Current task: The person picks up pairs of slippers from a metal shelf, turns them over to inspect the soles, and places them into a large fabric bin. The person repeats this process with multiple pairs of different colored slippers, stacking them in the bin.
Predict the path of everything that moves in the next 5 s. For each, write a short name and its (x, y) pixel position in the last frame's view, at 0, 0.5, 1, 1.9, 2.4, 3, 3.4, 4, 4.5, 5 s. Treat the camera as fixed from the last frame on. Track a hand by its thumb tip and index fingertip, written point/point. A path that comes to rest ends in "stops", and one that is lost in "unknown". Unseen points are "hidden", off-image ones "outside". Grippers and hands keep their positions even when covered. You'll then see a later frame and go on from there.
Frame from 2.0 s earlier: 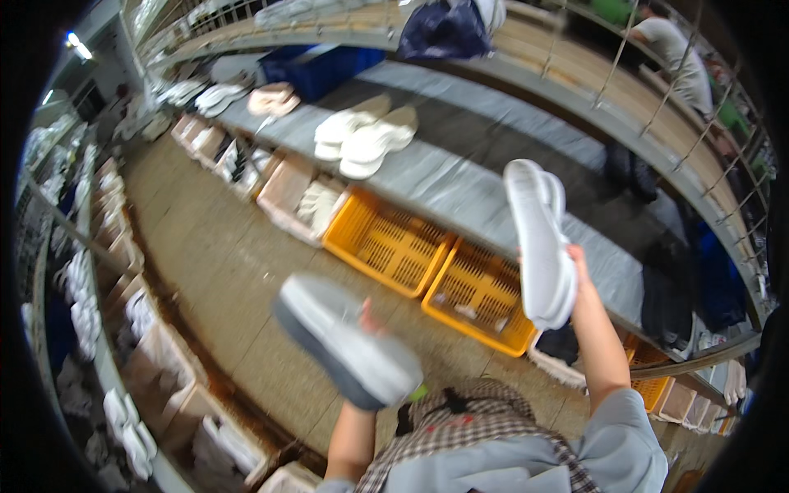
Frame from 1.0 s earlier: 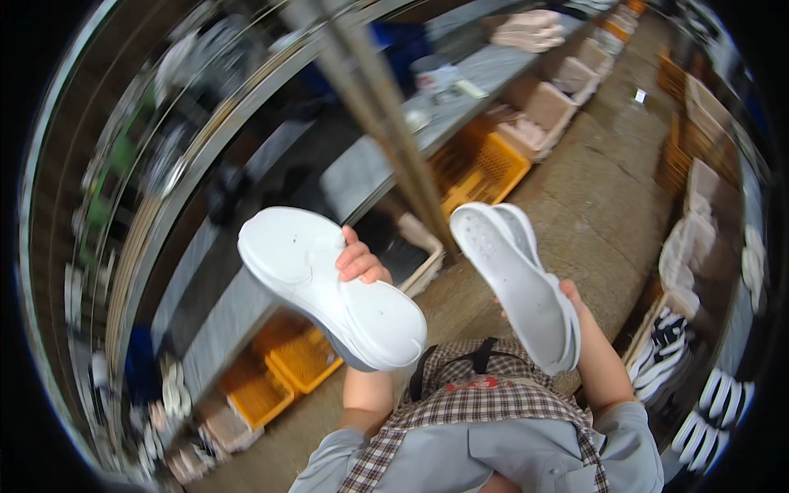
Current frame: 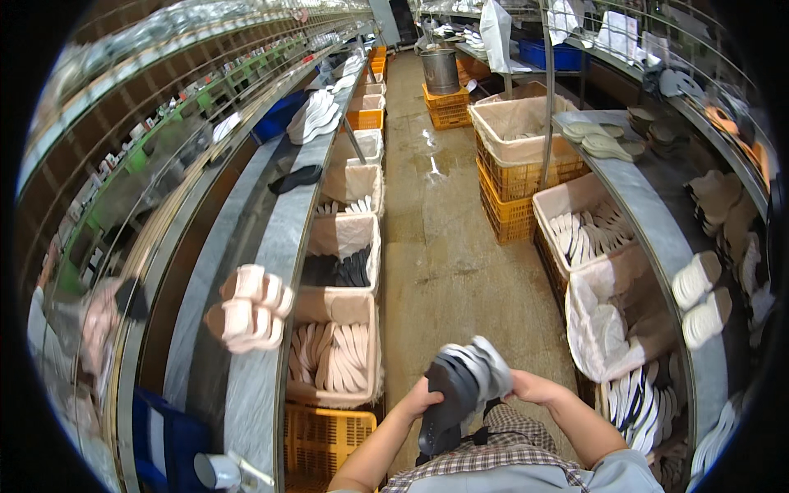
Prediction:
stack of dark grey and white slipper soles: (456, 392) (392, 243) (383, 148) (372, 102) (379, 75) (375, 61) (367, 57) (362, 58) (358, 56) (359, 51)
white perforated slipper sole: (493, 365) (412, 228) (432, 105) (407, 63) (404, 74) (390, 58) (375, 56) (357, 57) stops
left hand: (444, 396)/(452, 367) (398, 245)/(410, 244) (378, 143)/(389, 142) (377, 102)/(382, 98) (376, 74)/(383, 74) (373, 59)/(380, 59) (366, 58)/(371, 55) (361, 57)/(360, 60) stops
right hand: (495, 386)/(485, 383) (420, 232)/(422, 224) (435, 113)/(429, 116) (407, 67)/(401, 66) (409, 74)/(408, 76) (396, 59)/(396, 60) (382, 56)/(381, 56) (364, 54)/(360, 57) (363, 50)/(358, 52) (363, 46)/(359, 48)

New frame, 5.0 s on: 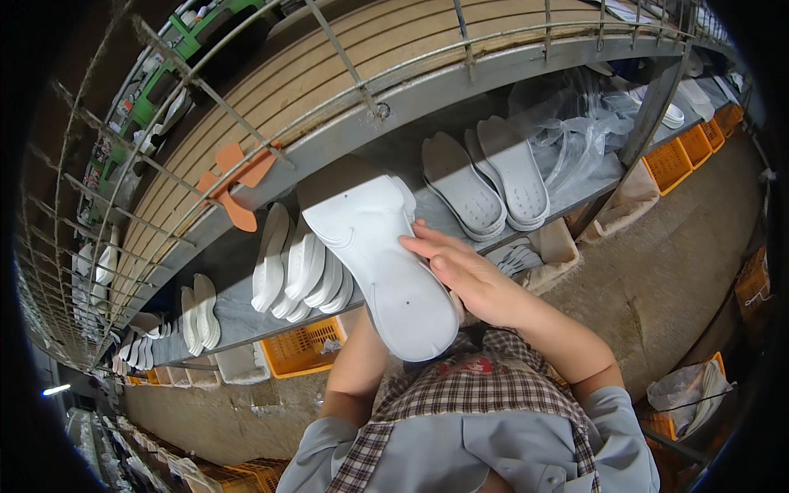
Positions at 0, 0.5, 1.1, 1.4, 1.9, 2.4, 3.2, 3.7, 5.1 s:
stack of dark grey and white slipper soles: (382, 259) (378, 250) (365, 257) (387, 248) (404, 247) (408, 245) (413, 238) (419, 243) (402, 250)
left hand: (380, 251)/(409, 225) (392, 232)/(423, 219) (359, 247)/(397, 221) (385, 232)/(405, 219) (385, 230)/(408, 224) (387, 230)/(411, 225) (398, 212)/(409, 217) (402, 230)/(430, 230) (387, 228)/(411, 215)
right hand: (436, 263)/(405, 241) (414, 286)/(416, 228) (514, 215)/(467, 188) (434, 277)/(435, 210) (466, 243)/(446, 209) (479, 238)/(449, 204) (486, 251)/(457, 237) (434, 270)/(454, 211) (415, 270)/(440, 203)

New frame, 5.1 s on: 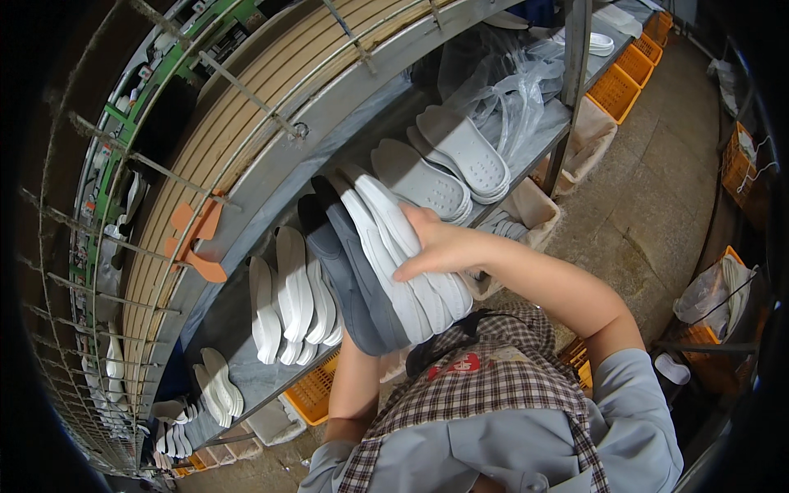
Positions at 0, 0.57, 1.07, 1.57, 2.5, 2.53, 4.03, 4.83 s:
stack of dark grey and white slipper soles: (380, 261) (383, 253) (381, 260) (566, 288) (425, 193) (424, 192) (487, 300) (490, 272)
left hand: (359, 245)/(378, 226) (350, 255)/(373, 219) (361, 238)/(381, 219) (566, 268)/(555, 251) (429, 194)/(410, 179) (428, 192)/(410, 176) (497, 259)/(507, 263) (487, 248)/(492, 255)
right hand: (397, 276)/(401, 205) (405, 235)/(387, 204) (400, 265)/(397, 199) (601, 273)/(575, 263) (512, 281)/(522, 274) (509, 279)/(520, 271) (486, 218)/(482, 198) (555, 269)/(560, 264)

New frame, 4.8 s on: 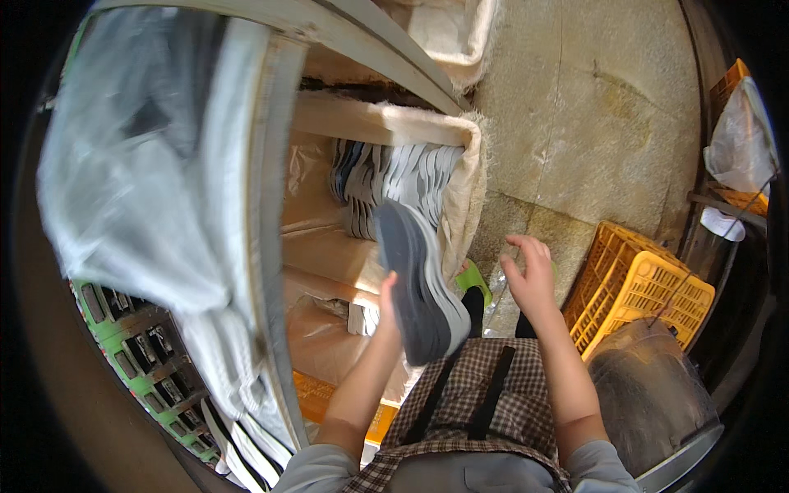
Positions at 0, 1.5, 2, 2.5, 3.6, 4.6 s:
stack of dark grey and white slipper soles: (419, 283) (346, 188) (346, 188) (346, 188) hidden hidden
stack of pale grey slipper soles: (436, 175) (436, 175) (440, 171) (423, 165) hidden hidden
left hand: (389, 269)/(410, 259) (433, 217)/(416, 202) (447, 197)/(425, 179) (429, 194)/(403, 178) (384, 446)/outside outside/(116, 435)
right hand: (506, 257)/(512, 241) (431, 245)/(429, 233) stops

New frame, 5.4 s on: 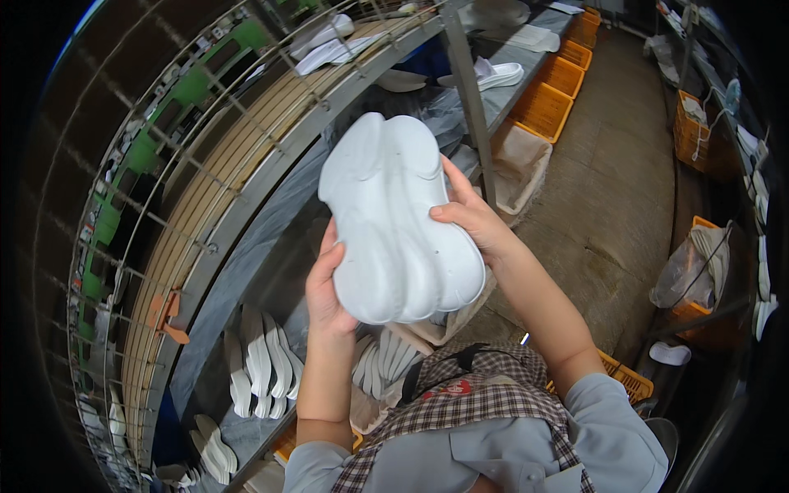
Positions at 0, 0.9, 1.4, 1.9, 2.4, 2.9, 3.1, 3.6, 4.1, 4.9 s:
stack of pale grey slipper soles: (397, 222) (386, 231) (374, 234) (378, 238) (380, 234) (452, 274) (472, 294) (477, 335) (474, 311) (470, 271)
left hand: (343, 245)/(348, 209) (330, 245)/(358, 222) (329, 255)/(347, 240) (329, 253)/(348, 236) (335, 253)/(355, 235) (448, 281)/(427, 264) (470, 303)/(427, 280) (445, 385)/(459, 348) (426, 345)/(429, 322) (456, 297)/(451, 281)
right hand: (433, 210)/(432, 158) (404, 196)/(397, 167) (397, 209)/(381, 205) (426, 195)/(382, 219) (425, 213)/(391, 219) (482, 250)/(462, 253) (486, 278)/(469, 288) (473, 327)/(456, 347) (455, 323)/(439, 337) (460, 300)/(463, 291)

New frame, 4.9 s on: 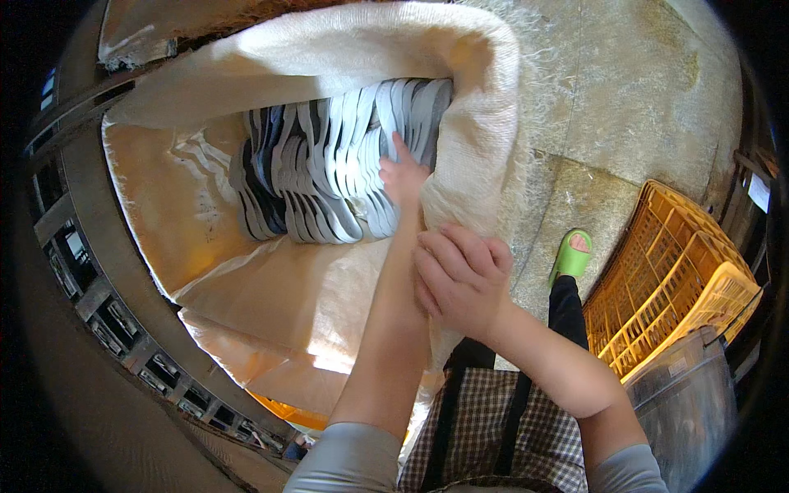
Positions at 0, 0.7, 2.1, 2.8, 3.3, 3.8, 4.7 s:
stack of white slipper soles: (348, 136) (342, 136) (365, 385) (359, 412) (330, 411) (326, 393) (335, 359)
left hand: (419, 163)/(390, 137) (361, 156)/(313, 126) (328, 325)/(266, 332) (318, 354)/(256, 373) (306, 340)/(257, 340) (301, 333)/(264, 321) (272, 308)/(265, 290)
right hand: (426, 273)/(420, 249) (434, 285)/(429, 263) (473, 382)/(423, 329) (494, 416)/(419, 348) (422, 462)/(364, 384) (422, 450)/(356, 403) (439, 431)/(387, 407)

